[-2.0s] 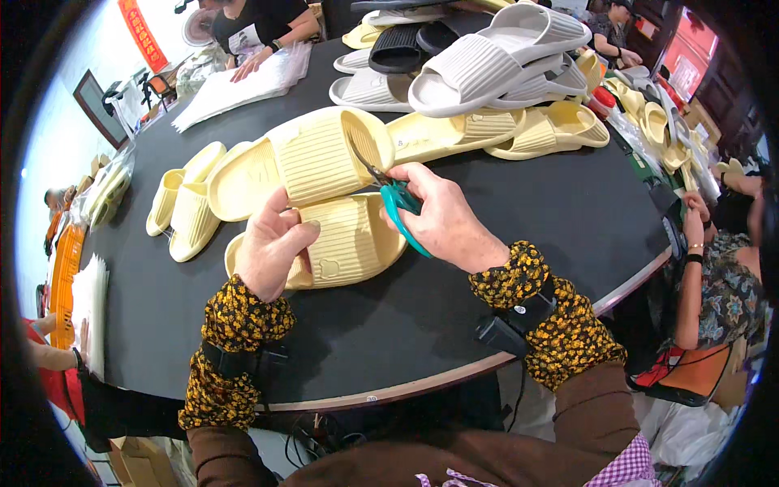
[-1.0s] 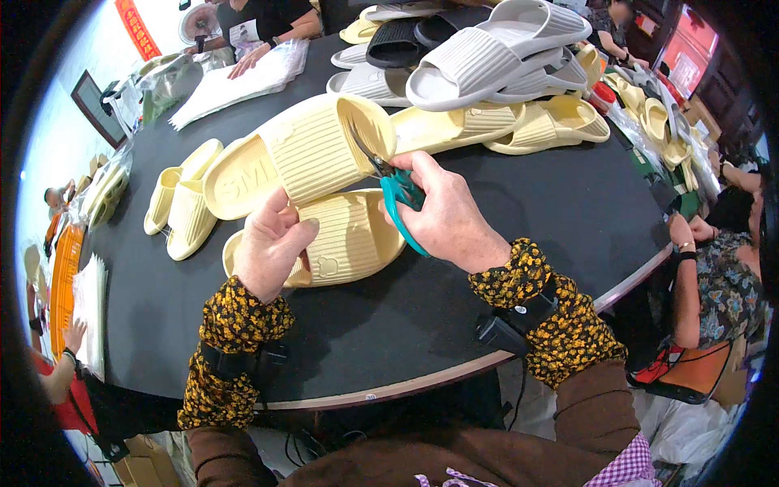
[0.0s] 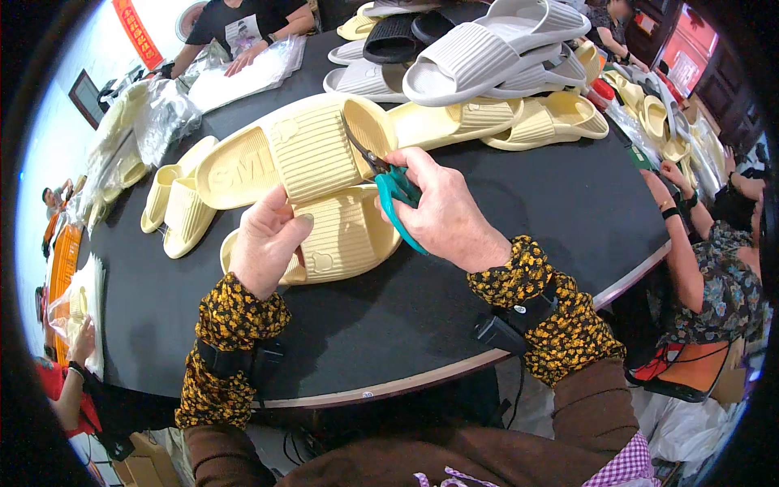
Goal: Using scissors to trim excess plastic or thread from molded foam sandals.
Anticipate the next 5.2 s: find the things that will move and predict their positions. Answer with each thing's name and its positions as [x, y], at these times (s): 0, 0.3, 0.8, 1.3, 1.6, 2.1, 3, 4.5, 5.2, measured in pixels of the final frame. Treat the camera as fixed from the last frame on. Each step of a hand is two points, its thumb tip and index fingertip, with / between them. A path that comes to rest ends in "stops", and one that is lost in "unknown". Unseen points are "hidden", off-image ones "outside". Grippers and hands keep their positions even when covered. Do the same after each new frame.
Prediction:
teal-handled scissors: [386, 179] [401, 169] [437, 144] [482, 119] [506, 106] [480, 114] [409, 138] [377, 236] [384, 205]
yellow foam sandal: [296, 151] [290, 147] [320, 147] [347, 115] [356, 100] [331, 121] [279, 183] [565, 127] [565, 127]
yellow foam sandal: [319, 236] [314, 234] [323, 242] [265, 207] [264, 214] [273, 227] [256, 110] [563, 190] [563, 190]
yellow foam sandal: [166, 186] [166, 186] [166, 186] [166, 186] [166, 186] [166, 186] [166, 186] [166, 186] [179, 178]
yellow foam sandal: [187, 213] [187, 213] [187, 213] [187, 213] [187, 213] [187, 213] [187, 213] [187, 213] [214, 190]
left hand: [307, 221]/[313, 182] [302, 217]/[308, 175] [308, 215]/[316, 177] [276, 208]/[284, 186] [243, 220]/[255, 203] [253, 225]/[267, 206] [242, 171]/[253, 134] [443, 169]/[451, 128] [167, 226]/[162, 217]
right hand: [387, 196]/[391, 162] [393, 179]/[398, 144] [411, 155]/[421, 127] [460, 118]/[470, 95] [482, 109]/[490, 83] [459, 113]/[462, 92] [396, 146]/[404, 131] [364, 222]/[361, 194] [375, 226]/[379, 199]

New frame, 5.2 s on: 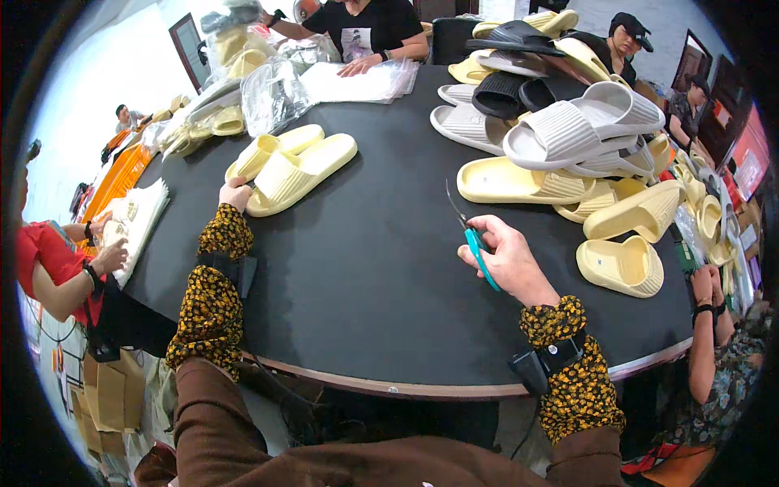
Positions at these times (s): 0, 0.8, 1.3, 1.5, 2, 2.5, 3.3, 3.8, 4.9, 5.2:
teal-handled scissors: [471, 236] [470, 224] [464, 234] [469, 224] [432, 224] [412, 259] [413, 253] [414, 253] [425, 248] [421, 250]
yellow foam sandal: [270, 150] [332, 186] [335, 184] [332, 182] [342, 195] [344, 194] [350, 209] [349, 213] stops
yellow foam sandal: [301, 174] [389, 179] [390, 181] [390, 182] [395, 182] [399, 183] [409, 190] stops
thin plastic string: hidden [406, 235] [375, 213] [383, 223] [368, 210] [370, 209] [377, 221] [375, 218] [261, 293] [211, 329]
left hand: [244, 188]/[240, 178] [392, 225]/[398, 223] [365, 218]/[368, 205] [374, 227]/[374, 217] [354, 192]/[357, 211] [354, 180]/[356, 202] [367, 188]/[365, 214] [361, 187]/[365, 202] [187, 280]/[200, 303] [170, 356]/[179, 363]
right hand: [459, 252]/[466, 231] [457, 237]/[462, 218] [455, 249]/[453, 226] [458, 239]/[455, 220] [426, 244]/[414, 222] [414, 271]/[395, 267] [414, 263]/[395, 262] [414, 261]/[399, 264] [421, 254]/[407, 253] [419, 254]/[407, 252]

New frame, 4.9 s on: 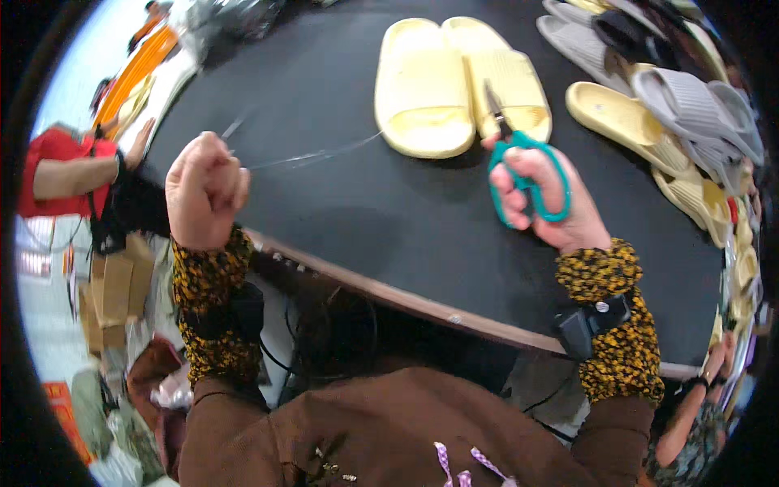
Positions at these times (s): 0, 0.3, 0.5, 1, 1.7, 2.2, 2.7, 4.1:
teal-handled scissors: [515, 149] [510, 149] [513, 147] [510, 149] [519, 151] [536, 135] [548, 129] [542, 127]
yellow foam sandal: [422, 89] [422, 89] [422, 89] [422, 89] [422, 89] [422, 89] [437, 141] [425, 15]
yellow foam sandal: [500, 83] [500, 83] [500, 83] [500, 83] [500, 83] [500, 83] [495, 78] [466, 94]
thin plastic string: [298, 158] [231, 201] hidden hidden hidden hidden hidden hidden
left hand: [205, 139]/[217, 167] [179, 232]/[188, 240] [204, 243]/[212, 248] [213, 244]/[223, 250] [245, 130]/[252, 116] [455, 72]/[447, 49] [468, 93]/[468, 71] [440, 49]/[427, 30]
right hand: [511, 153]/[489, 148] [511, 153]/[489, 147] [513, 150]/[490, 144] [510, 150]/[489, 146] [512, 159]/[495, 147] [529, 135]/[517, 126] [541, 129]/[530, 122] [523, 134]/[537, 107]

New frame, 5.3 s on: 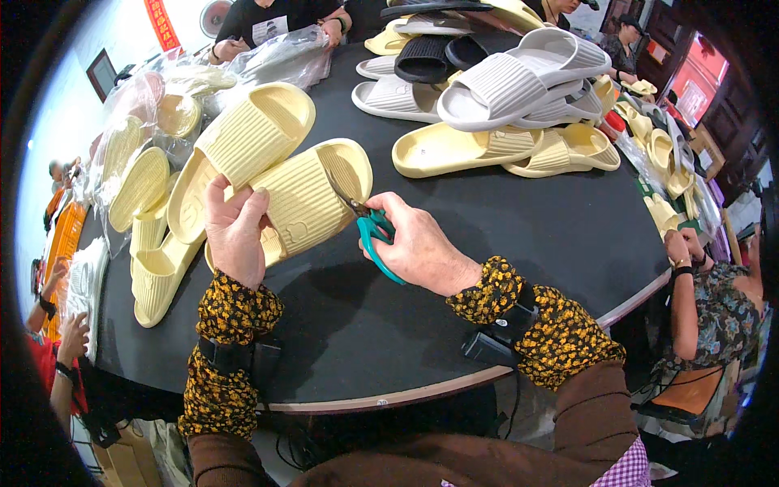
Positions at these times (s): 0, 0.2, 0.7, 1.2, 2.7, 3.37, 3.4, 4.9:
teal-handled scissors: [368, 220] [368, 221] [371, 213] [370, 206] [372, 188] [394, 169] [397, 167] [525, 121]
yellow foam sandal: [237, 152] [237, 152] [240, 153] [265, 144] [272, 136] [272, 136] [277, 136] [425, 199]
yellow foam sandal: [298, 202] [299, 201] [304, 207] [309, 213] [320, 213] [316, 219] [320, 227] [376, 153]
left hand: [257, 189]/[238, 167] [258, 191]/[239, 166] [263, 192]/[244, 168] [272, 200]/[258, 169] [284, 210]/[276, 172] [273, 209]/[268, 175] [273, 210]/[269, 176] [325, 324]/[333, 314]
right hand: [369, 235]/[372, 207] [369, 232]/[371, 207] [368, 225]/[372, 198] [371, 224]/[377, 188] [365, 207]/[375, 168] [375, 187]/[388, 151] [378, 184]/[392, 148] [508, 127]/[505, 107]

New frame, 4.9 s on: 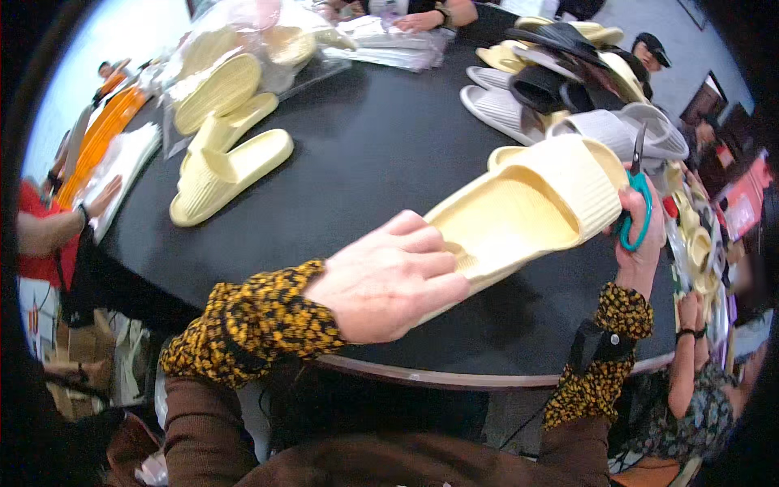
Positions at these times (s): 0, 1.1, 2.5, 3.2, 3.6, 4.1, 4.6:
teal-handled scissors: [635, 185] [589, 201] [687, 295] [604, 231] [557, 252] [576, 252] [587, 265]
yellow foam sandal: [523, 215] [452, 273] [558, 216] stops
yellow foam sandal: [514, 158] [508, 231] [607, 242] stops
left hand: [430, 298]/[450, 290] [416, 345]/[421, 273] [296, 434]/[332, 372] outside/[306, 484] [234, 476]/[260, 465] [159, 354]/[173, 380] [177, 427]/[184, 428]
right hand: [625, 185]/[621, 166] [580, 199]/[568, 193] [686, 280]/[687, 282] [593, 235]/[597, 210] [542, 268]/[544, 239] [567, 254]/[561, 229] [572, 279]/[570, 243]

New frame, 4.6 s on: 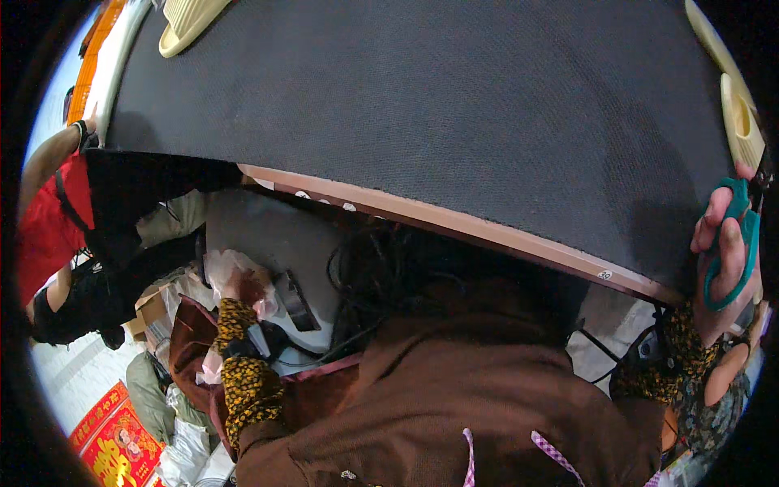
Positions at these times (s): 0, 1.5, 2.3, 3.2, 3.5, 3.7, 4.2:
teal-handled scissors: [742, 207] [745, 211] [742, 206] [691, 189] [685, 156] [682, 138] [671, 100]
smartphone: [297, 301] [303, 295] [299, 296] [271, 349] hidden hidden hidden
yellow foam sandal: [192, 18] [192, 18] [192, 18] [192, 18] [192, 18] outside outside
left hand: [238, 270]/[246, 268] [313, 294]/[287, 289] [302, 291]/[288, 293] [174, 93]/[177, 87] outside outside outside
right hand: [728, 212]/[730, 160] [726, 213]/[735, 162] [720, 205]/[731, 157] [663, 207]/[685, 158] [663, 182]/[684, 129] [659, 166]/[677, 114] [659, 127]/[661, 77]

